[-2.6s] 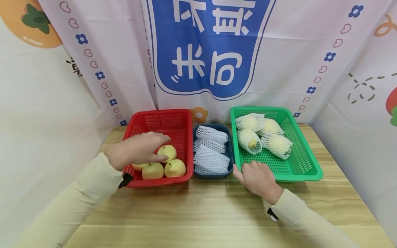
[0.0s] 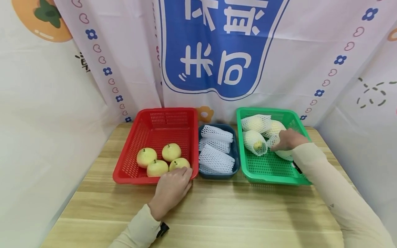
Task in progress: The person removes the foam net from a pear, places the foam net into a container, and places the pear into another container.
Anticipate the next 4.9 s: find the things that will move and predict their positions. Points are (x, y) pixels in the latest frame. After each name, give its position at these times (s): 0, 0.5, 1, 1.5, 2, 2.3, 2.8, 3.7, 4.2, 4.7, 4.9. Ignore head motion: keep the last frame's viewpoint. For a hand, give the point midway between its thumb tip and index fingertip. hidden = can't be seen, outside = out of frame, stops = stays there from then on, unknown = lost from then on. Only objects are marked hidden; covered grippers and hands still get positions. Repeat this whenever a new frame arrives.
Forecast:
yellow pear: (284, 151) (283, 149) (282, 136) (254, 151) (231, 194) (230, 201) (231, 200) (235, 200) (233, 201) stops
white foam net: (275, 144) (275, 144) (275, 135) (248, 152) (225, 195) (223, 203) (225, 201) (229, 202) (236, 202) stops
left hand: (185, 176) (185, 176) (186, 176) (185, 176) (185, 176) (185, 176) (185, 177) (217, 201) (229, 200) stops
right hand: (270, 148) (274, 151) (272, 137) (247, 152) (228, 193) (226, 200) (224, 197) (228, 199) (222, 199) (226, 200) (227, 201)

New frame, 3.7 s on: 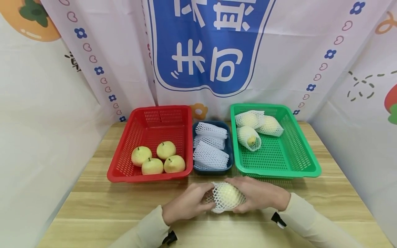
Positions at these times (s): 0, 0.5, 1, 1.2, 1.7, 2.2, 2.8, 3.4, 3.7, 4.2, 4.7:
yellow pear: (229, 196) (227, 197) (225, 196) (226, 196) (214, 195) (207, 193) stops
white foam net: (223, 197) (230, 197) (230, 197) (230, 198) (223, 196) (233, 192) (229, 143) (209, 131) (206, 140) (207, 142) (212, 143)
left hand: (211, 197) (223, 196) (222, 196) (222, 198) (210, 194) (205, 193) stops
right hand: (223, 194) (217, 195) (220, 195) (221, 197) (223, 193) (243, 193) (242, 150) (219, 134) (211, 147) (209, 154) (232, 156)

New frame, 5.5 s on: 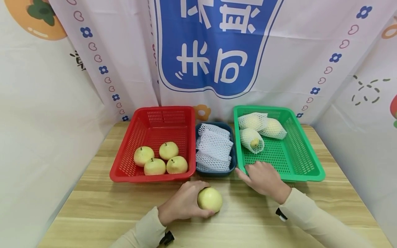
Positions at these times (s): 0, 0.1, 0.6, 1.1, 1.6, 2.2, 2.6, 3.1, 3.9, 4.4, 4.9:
yellow pear: (210, 200) (209, 202) (184, 172) (158, 131) (156, 140) stops
left hand: (207, 199) (207, 201) (180, 175) (153, 135) (153, 140) (155, 139) (163, 131) (182, 170) stops

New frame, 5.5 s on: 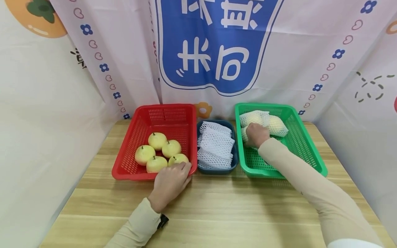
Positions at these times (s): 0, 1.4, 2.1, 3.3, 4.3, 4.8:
yellow pear: (249, 137) (240, 152) (220, 192) (228, 193) (226, 193) (221, 192)
white foam net: (247, 137) (238, 153) (216, 194) (223, 194) stops
left hand: (185, 170) (185, 170) (184, 170) (197, 198) (211, 188) (215, 190)
right hand: (244, 142) (235, 154) (216, 192) (221, 193) (219, 193) (215, 192)

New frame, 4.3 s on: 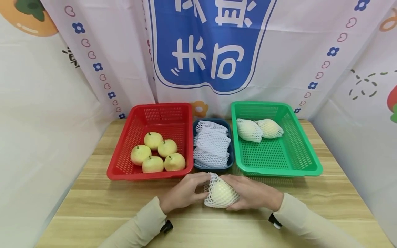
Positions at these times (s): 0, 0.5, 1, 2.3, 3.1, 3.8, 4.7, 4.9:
yellow pear: (223, 192) (218, 191) (220, 192) (206, 190) stops
white foam net: (220, 192) (219, 192) (225, 194) (230, 165) (234, 146) (210, 138) (205, 147) (203, 149)
right hand: (216, 192) (211, 192) (217, 190) (226, 157) (236, 144) (212, 127) (207, 158) (206, 160)

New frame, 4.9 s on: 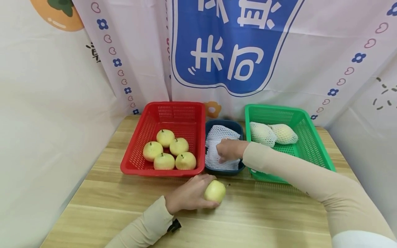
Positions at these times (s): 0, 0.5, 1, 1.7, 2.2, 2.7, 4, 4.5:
yellow pear: (215, 192) (215, 191) (215, 191) (215, 193) (205, 186) (191, 127) (191, 129) (190, 135)
white foam net: (216, 150) (224, 146) stops
left hand: (212, 193) (212, 192) (212, 191) (212, 194) (205, 187) (190, 128) (189, 127) (187, 134)
right hand: (217, 162) (219, 153) (241, 154) (247, 173) stops

